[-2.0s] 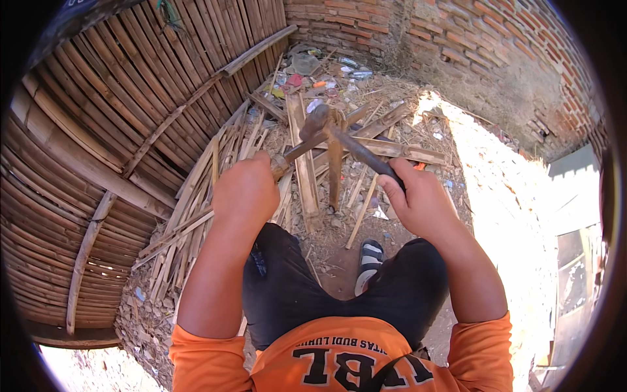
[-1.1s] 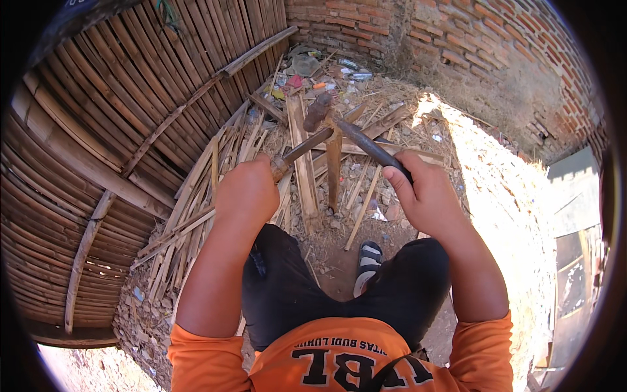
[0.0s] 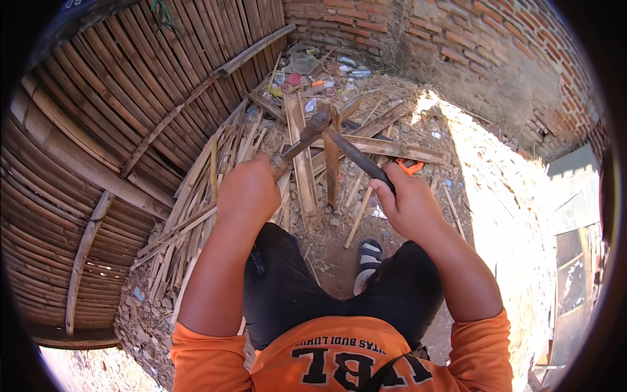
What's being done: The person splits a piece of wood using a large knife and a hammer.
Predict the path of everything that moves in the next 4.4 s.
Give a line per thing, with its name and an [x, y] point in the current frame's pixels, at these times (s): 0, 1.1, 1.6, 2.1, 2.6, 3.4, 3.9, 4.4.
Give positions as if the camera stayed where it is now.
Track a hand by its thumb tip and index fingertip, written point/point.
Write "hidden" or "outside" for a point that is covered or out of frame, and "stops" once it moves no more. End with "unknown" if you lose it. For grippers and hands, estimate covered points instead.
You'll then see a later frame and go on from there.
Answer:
hammer with dark handle: [349, 149] [414, 75] [389, 127] [404, 103] [415, 92] [409, 93] [382, 141] [386, 135]
large knife with wooden handle: [300, 146] [310, 143] [318, 146] [317, 145] [313, 149] [306, 149] [314, 153] [313, 157]
left hand: [263, 182]/[259, 173] [273, 183]/[262, 174] [277, 185]/[268, 175] [279, 189]/[270, 176] [273, 192]/[264, 179] [263, 186]/[260, 176] [269, 187]/[267, 178] [263, 189]/[265, 181]
right hand: [380, 176]/[389, 170] [424, 125]/[430, 129] [416, 150]/[425, 152] [429, 137]/[434, 144] [420, 143]/[427, 147] [418, 137]/[424, 143] [404, 161]/[411, 165] [406, 156]/[415, 162]

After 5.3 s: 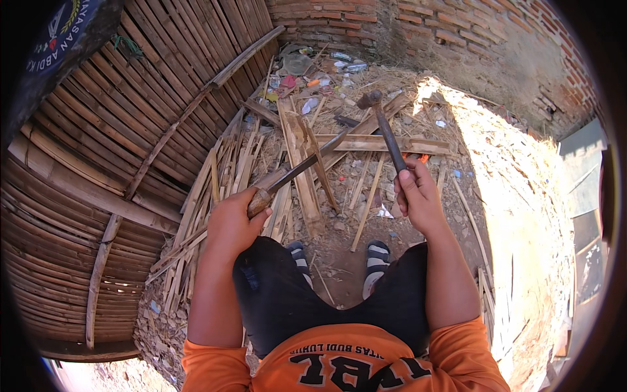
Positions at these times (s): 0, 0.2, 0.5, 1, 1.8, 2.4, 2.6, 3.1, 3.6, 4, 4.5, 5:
hammer with dark handle: [385, 128] [380, 138] [392, 133] [368, 154] [369, 156] [378, 146] [378, 139] [377, 144] [359, 159] [359, 159] [378, 141] [380, 139]
large knife with wooden handle: [299, 169] [309, 166] [313, 163] [308, 164] [318, 172] [313, 170] [311, 169] [312, 171] [310, 173] [309, 174] [312, 176] [314, 177]
long brown piece of wood: [315, 162] [323, 160] [328, 159] [326, 162] [338, 161] [330, 161] [326, 161] [326, 159] [325, 162] [321, 160] [325, 159] [327, 160]
left hand: [270, 211]/[257, 194] [280, 209]/[263, 196] [280, 207]/[261, 201] [267, 210]/[261, 199] [277, 211]/[272, 199] [272, 211]/[267, 199] [272, 211]/[267, 199] [270, 212]/[268, 199] [270, 212]/[266, 198] [270, 212]/[268, 198] [274, 213]/[273, 201] [273, 211]/[274, 200]
right hand: [402, 171]/[397, 166] [396, 181]/[391, 178] [401, 180]/[391, 181] [390, 182]/[383, 184] [391, 184]/[383, 187] [393, 182]/[386, 192] [395, 179]/[386, 190] [389, 182]/[381, 188] [379, 182]/[374, 186] [380, 181]/[373, 188] [392, 173]/[382, 182] [388, 179]/[380, 180]

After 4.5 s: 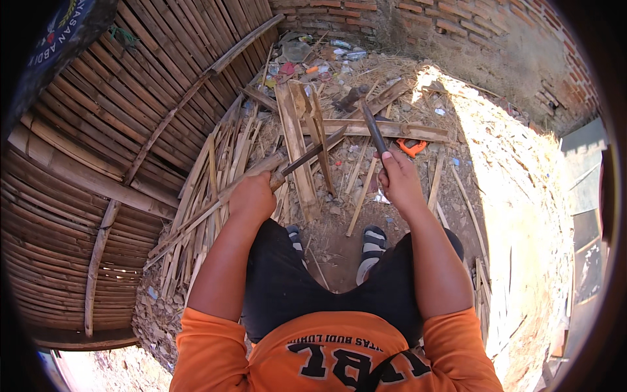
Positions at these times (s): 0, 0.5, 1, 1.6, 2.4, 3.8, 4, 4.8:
hammer with dark handle: [370, 122] [373, 120] [356, 144] [379, 127] [382, 122] [366, 98] [354, 116] [353, 114]
large knife with wooden handle: [305, 158] [307, 159] [307, 160] [305, 158] [310, 119] [310, 127] stops
long brown piece of wood: [318, 141] [320, 141] [319, 141] [316, 141] [321, 98] [324, 101] stops
left hand: [266, 194]/[265, 182] [265, 192]/[267, 182] [265, 192]/[266, 185] [280, 188]/[266, 180] [278, 151]/[269, 141] [279, 156]/[277, 149] stops
right hand: [384, 154]/[375, 163] [381, 160]/[373, 162] [373, 168]/[374, 175] [391, 157]/[384, 171] [394, 150]/[385, 163] [379, 128]/[376, 139] [373, 136]/[370, 146] [371, 133]/[372, 140]

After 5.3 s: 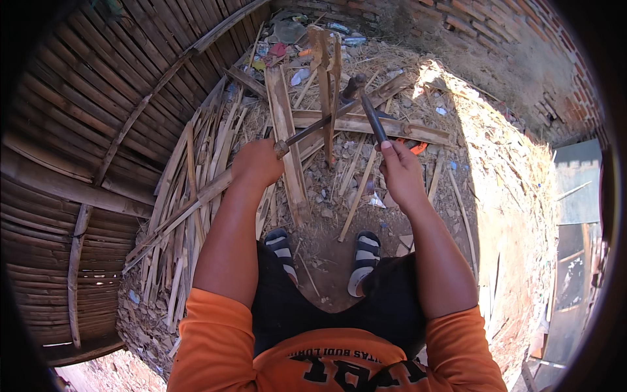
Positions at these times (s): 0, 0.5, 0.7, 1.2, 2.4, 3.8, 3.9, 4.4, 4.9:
hammer with dark handle: [369, 109] [390, 93] [366, 121] [386, 98] [386, 102] [373, 122] [372, 127] [383, 114] [387, 96]
large knife with wooden handle: [311, 128] [316, 130] [317, 131] [315, 130] [319, 133] [321, 137] [322, 139] [318, 134] [320, 132]
long brown piece of wood: [328, 96] [336, 94] [336, 96] [333, 93] [339, 94] [341, 96] [340, 96] [331, 94] [338, 91]
left hand: [275, 161]/[273, 152] [279, 163]/[277, 155] [280, 163]/[275, 154] [282, 163]/[276, 154] [286, 165]/[282, 158] [291, 168]/[285, 160] [290, 168]/[285, 160] [288, 167]/[282, 160] [287, 163]/[283, 155]
right hand: [388, 142]/[381, 150] [396, 141]/[384, 149] [381, 151]/[378, 157] [395, 137]/[386, 146] [394, 142]/[385, 154] [381, 155]/[379, 166] [383, 152]/[381, 165] [392, 147]/[385, 161] [392, 135]/[384, 150]

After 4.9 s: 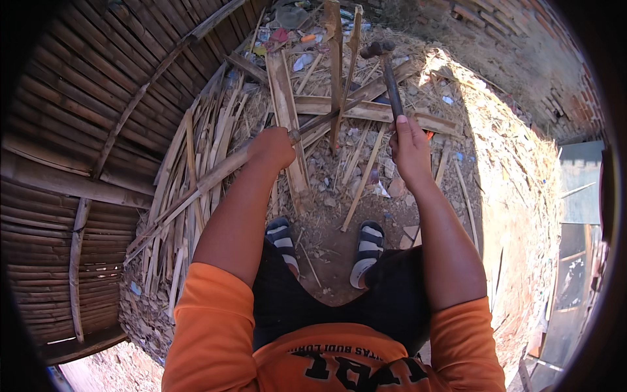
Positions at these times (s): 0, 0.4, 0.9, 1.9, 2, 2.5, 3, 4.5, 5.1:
hammer with dark handle: [391, 82] [375, 88] [370, 90] [366, 109] [379, 89] [395, 83] [376, 105] [391, 90] [358, 122]
large knife with wooden handle: [320, 120] [312, 115] [315, 120] [317, 125] [319, 122] [322, 124] [325, 124] [320, 128] [320, 132]
long brown piece of wood: [339, 76] [320, 75] [333, 75] [338, 78] stops
left hand: [286, 151]/[283, 144] [279, 148]/[275, 142] [292, 152]/[279, 139] [297, 152]/[283, 143] [297, 152]/[285, 142] [299, 152]/[287, 143] [299, 153]/[288, 145] [299, 155]/[285, 144] [288, 157]/[286, 150]
right hand: [396, 122]/[388, 138] [388, 125]/[384, 140] [386, 126]/[380, 140] [379, 134]/[382, 148] [388, 125]/[386, 140] [396, 124]/[386, 138] [384, 136]/[382, 149] [395, 125]/[391, 139] [378, 142]/[379, 157]

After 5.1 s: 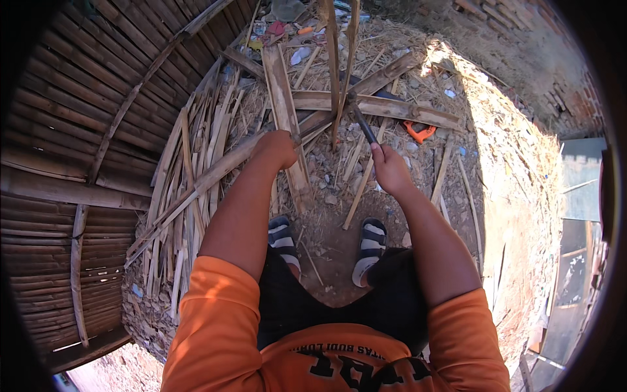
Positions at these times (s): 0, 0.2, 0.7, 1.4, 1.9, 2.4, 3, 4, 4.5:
hammer with dark handle: [360, 118] [377, 92] [398, 66] [365, 111] [375, 95] [381, 86] [366, 112] [364, 108] [380, 95]
long brown piece of wood: [339, 71] [337, 69] [341, 68] [323, 69] [336, 72] [344, 71] [342, 70] [342, 72] [332, 72]
right hand: [380, 139]/[381, 154] [390, 126]/[385, 143] [401, 107]/[392, 125] [379, 134]/[378, 153] [387, 121]/[384, 139] [386, 119]/[382, 137] [380, 133]/[381, 148] [376, 132]/[377, 150] [385, 123]/[380, 141]

